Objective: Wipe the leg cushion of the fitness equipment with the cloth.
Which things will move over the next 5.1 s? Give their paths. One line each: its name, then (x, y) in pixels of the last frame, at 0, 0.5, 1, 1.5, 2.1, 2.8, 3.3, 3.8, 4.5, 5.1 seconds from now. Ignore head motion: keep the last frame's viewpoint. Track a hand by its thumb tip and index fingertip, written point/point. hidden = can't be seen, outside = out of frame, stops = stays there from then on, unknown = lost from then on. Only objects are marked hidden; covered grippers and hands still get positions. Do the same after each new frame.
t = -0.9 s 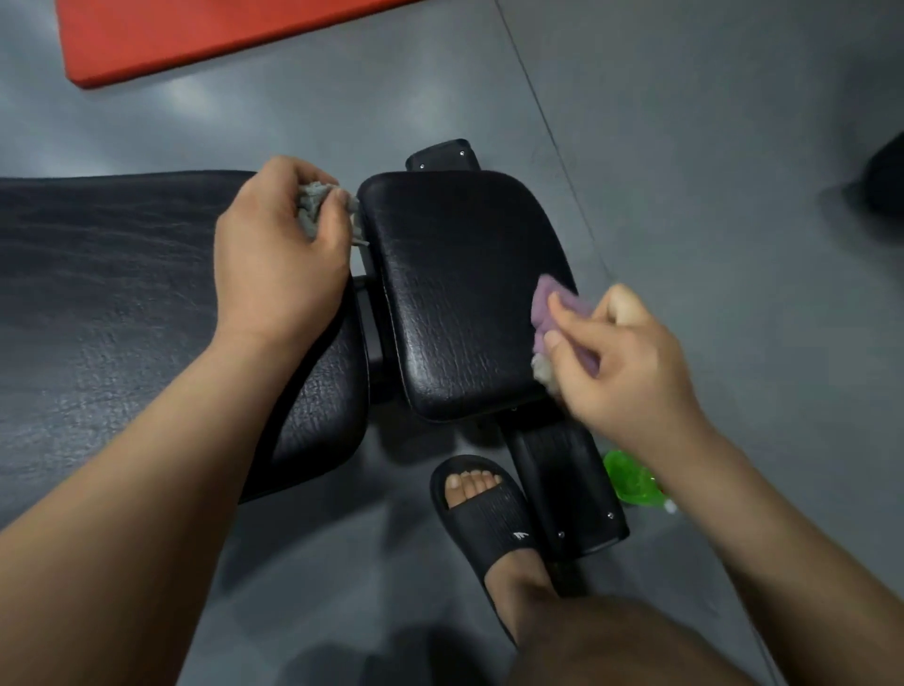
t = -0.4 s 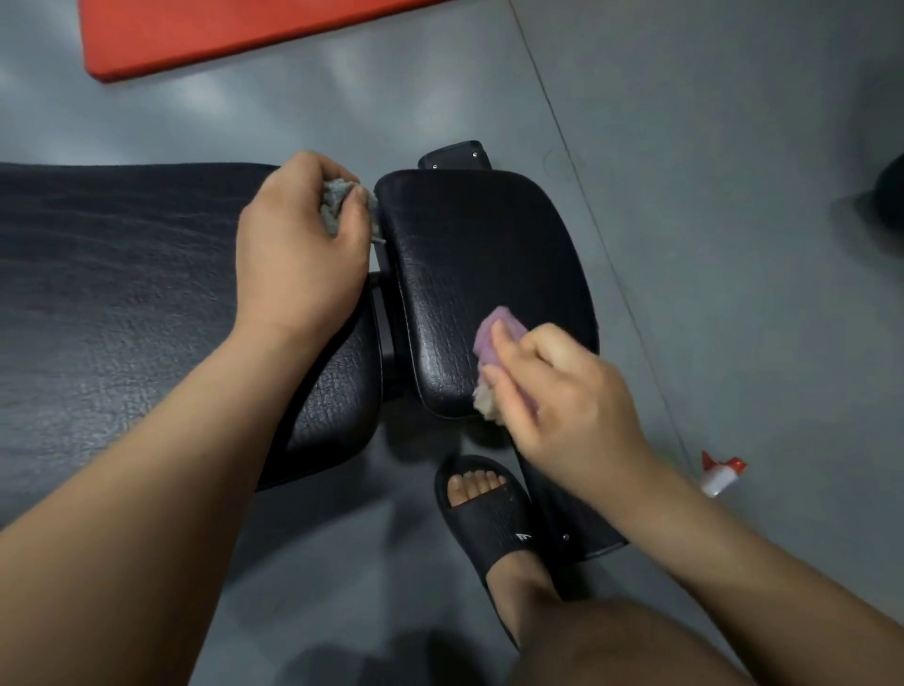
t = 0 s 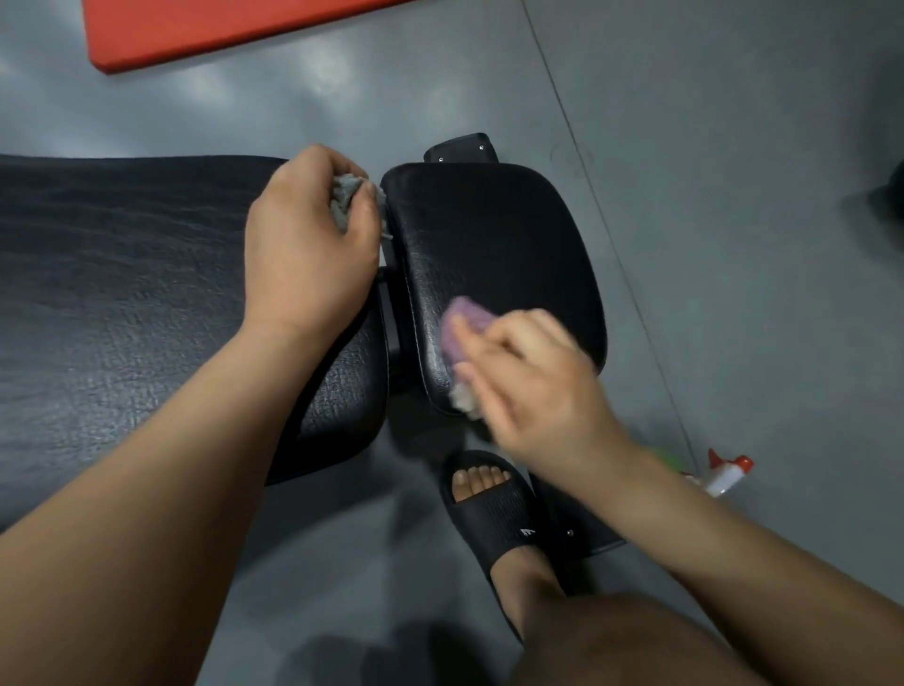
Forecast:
purple cloth with grey wad: (463, 344) (433, 364) (598, 283) (473, 235) (425, 332) (400, 186) (562, 262) (439, 199) (259, 345) hidden
crumpled grey-blue cloth: (350, 201) (350, 203) (351, 202) (349, 204) (340, 198) (341, 199) (365, 206) (212, 201) outside hidden
left hand: (358, 180)/(350, 182) (358, 181)/(351, 183) (357, 182)/(351, 184) (357, 183)/(351, 184) (346, 178)/(340, 182) (347, 178)/(343, 182) (369, 193)/(361, 195) (210, 170)/(210, 175) outside unknown
right hand: (470, 355)/(463, 317) (429, 385)/(434, 348) (601, 285)/(599, 287) (472, 250)/(478, 250) (425, 351)/(420, 347) (395, 181)/(381, 179) (567, 267)/(555, 239) (435, 203)/(431, 179) (260, 345)/(265, 347) unknown

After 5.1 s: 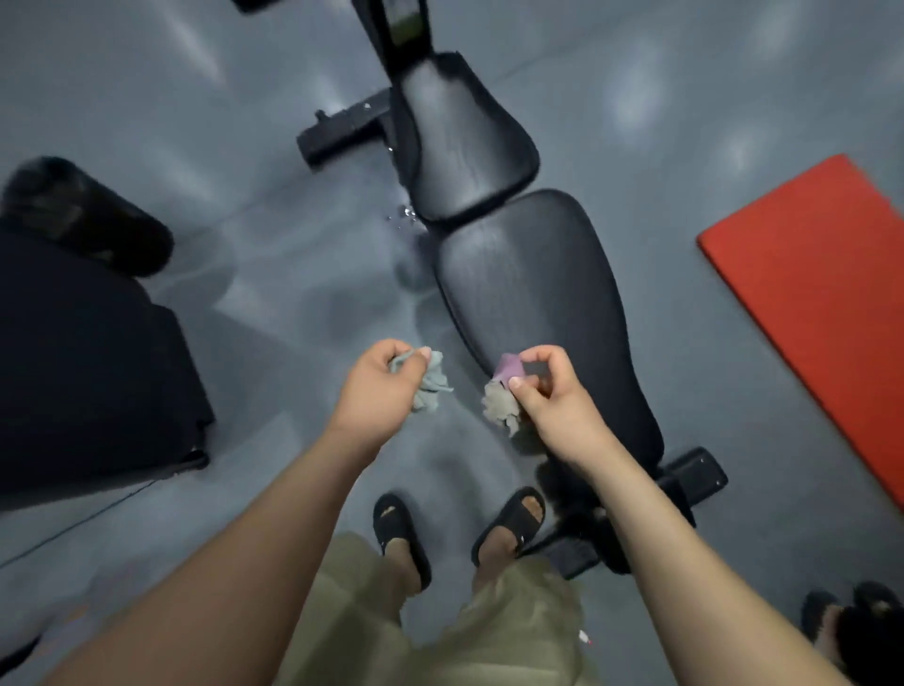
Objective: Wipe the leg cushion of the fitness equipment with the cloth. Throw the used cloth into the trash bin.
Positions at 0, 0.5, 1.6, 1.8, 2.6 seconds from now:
purple cloth with grey wad: (504, 390) (167, 234) outside outside outside
crumpled grey-blue cloth: (425, 378) (86, 257) outside outside outside
left hand: (423, 348)/(416, 373) (73, 245)/(79, 254) outside outside outside
right hand: (512, 376)/(520, 365) (172, 206)/(182, 218) outside outside outside

